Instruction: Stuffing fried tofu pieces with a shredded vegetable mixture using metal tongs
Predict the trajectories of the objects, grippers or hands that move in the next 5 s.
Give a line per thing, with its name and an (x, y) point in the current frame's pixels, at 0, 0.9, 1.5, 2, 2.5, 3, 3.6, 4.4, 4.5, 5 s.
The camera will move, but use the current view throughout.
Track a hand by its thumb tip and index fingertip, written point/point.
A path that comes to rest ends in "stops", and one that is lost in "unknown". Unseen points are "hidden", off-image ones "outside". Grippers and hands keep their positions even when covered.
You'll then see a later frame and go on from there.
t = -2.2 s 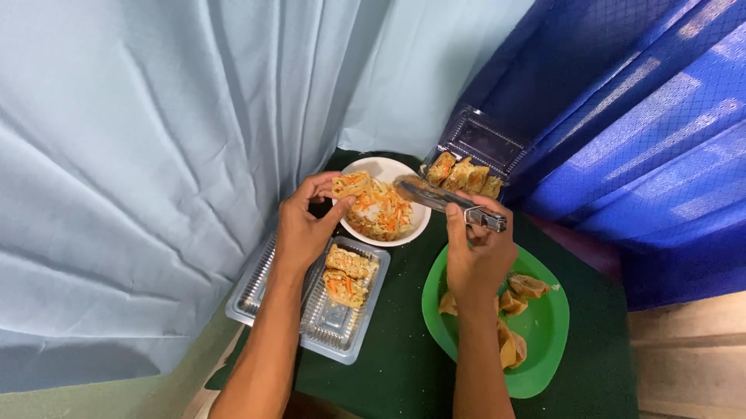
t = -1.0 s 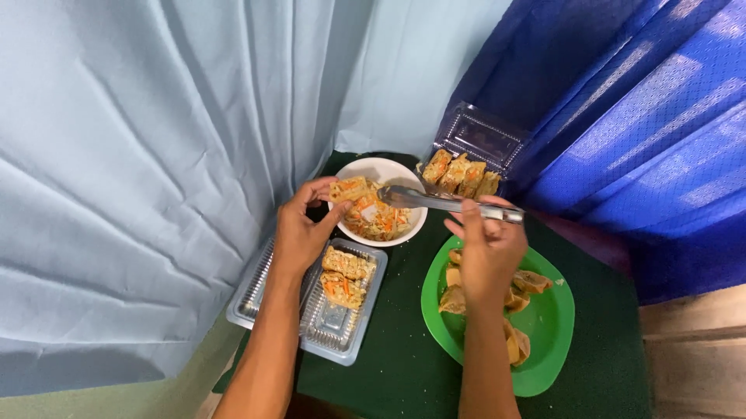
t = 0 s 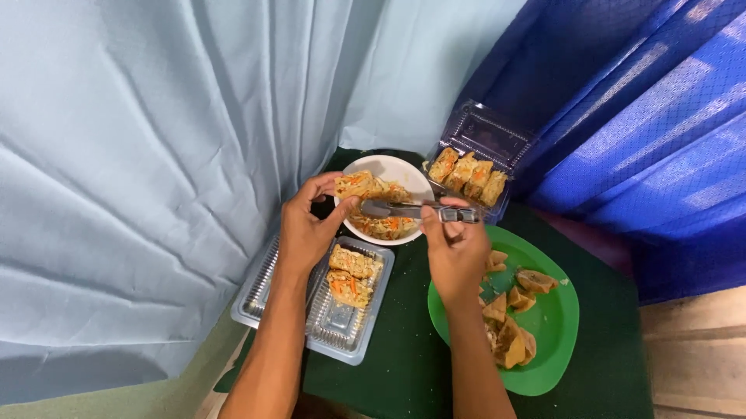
metal tongs: (421, 212) (425, 213) (453, 204) (466, 195) (413, 191) (425, 191) (453, 191) (453, 180) (450, 185) (451, 191)
right hand: (426, 210)/(442, 203) (434, 212)/(448, 205) (481, 203)/(493, 200) (508, 197)/(515, 196) (405, 194)/(422, 181) (428, 187)/(440, 178) (466, 184)/(479, 181) (492, 178)/(497, 174) (482, 182)/(490, 177) (489, 189)/(491, 187)

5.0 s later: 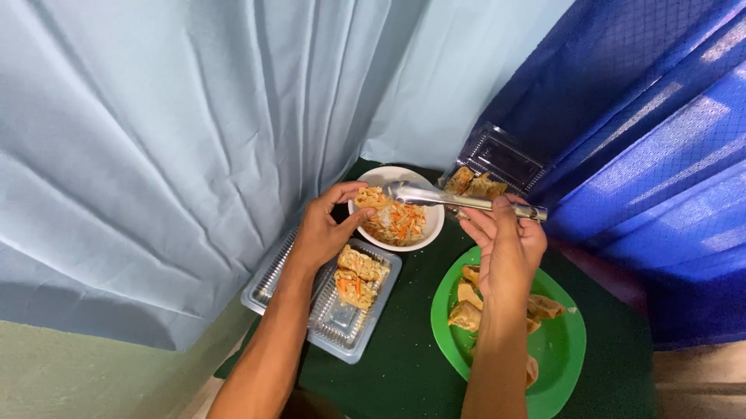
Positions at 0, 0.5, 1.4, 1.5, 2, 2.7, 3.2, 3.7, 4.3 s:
metal tongs: (465, 203) (463, 199) (438, 212) (435, 211) (473, 203) (469, 201) (447, 209) (460, 207) (468, 208)
right hand: (502, 203)/(505, 202) (499, 199)/(496, 198) (444, 209)/(458, 202) (440, 209)/(453, 201) (487, 204)/(499, 196) (504, 203)/(513, 196) (453, 209)/(468, 202) (470, 208)/(481, 201) (476, 212)/(489, 201)

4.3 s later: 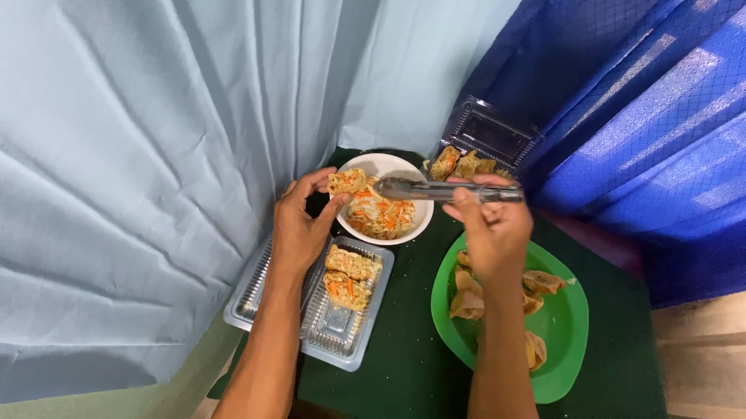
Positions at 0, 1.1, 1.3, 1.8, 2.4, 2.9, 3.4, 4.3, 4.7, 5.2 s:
metal tongs: (449, 191) (423, 188) (459, 179) (422, 194) (448, 190) (445, 192) (432, 199) (455, 181) (426, 187) (464, 186)
stuffed fried tofu piece: (346, 183) (345, 194) (349, 186) (349, 183) (347, 180) (352, 185) (354, 185) (354, 188) (355, 198) (346, 184)
left hand: (349, 198)/(334, 170) (353, 206)/(341, 179) (349, 203)/(335, 177) (354, 201)/(336, 175) (350, 198)/(332, 172) (357, 201)/(339, 175) (358, 202)/(340, 176) (357, 205)/(343, 178) (359, 209)/(347, 181) (351, 200)/(336, 174)
right hand: (458, 195)/(470, 181) (461, 186)/(462, 186) (498, 178)/(498, 175) (431, 197)/(447, 187) (456, 181)/(475, 181) (450, 187)/(470, 183) (435, 195)/(448, 188) (497, 176)/(501, 173) (464, 177)/(460, 185) (493, 179)/(501, 180)

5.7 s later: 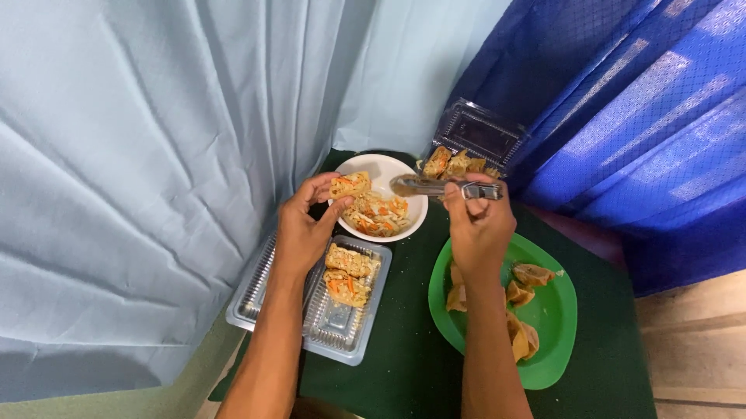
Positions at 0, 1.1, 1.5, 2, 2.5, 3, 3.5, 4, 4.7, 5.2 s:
metal tongs: (445, 187) (447, 190) (451, 191) (432, 195) (438, 192) (457, 188) (444, 186) (439, 182) (445, 187) (451, 189)
right hand: (451, 187)/(468, 178) (455, 187)/(470, 180) (458, 188)/(470, 179) (436, 193)/(448, 182) (445, 194)/(459, 182) (470, 186)/(483, 178) (481, 181)/(484, 176) (480, 180)/(485, 174) (454, 185)/(475, 179) (459, 183)/(473, 176)

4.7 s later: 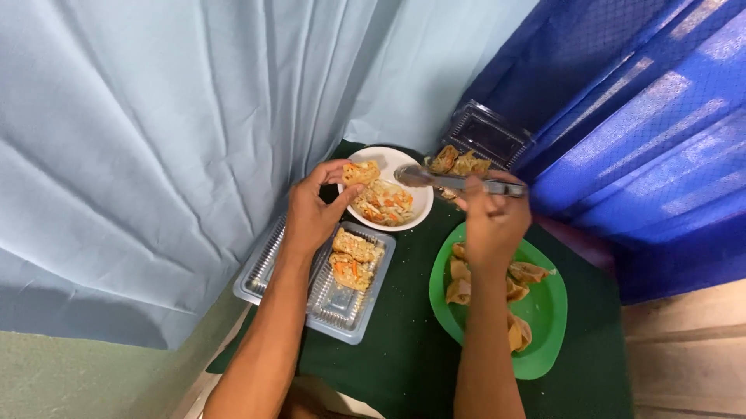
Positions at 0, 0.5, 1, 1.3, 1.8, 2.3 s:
metal tongs: (459, 183) (465, 184) (442, 187) (458, 188) (460, 175) (440, 180)
right hand: (468, 181)/(488, 178) (474, 179)/(488, 174) (448, 185)/(462, 179) (463, 186)/(477, 179) (497, 178)/(503, 173) (473, 184)/(479, 171)

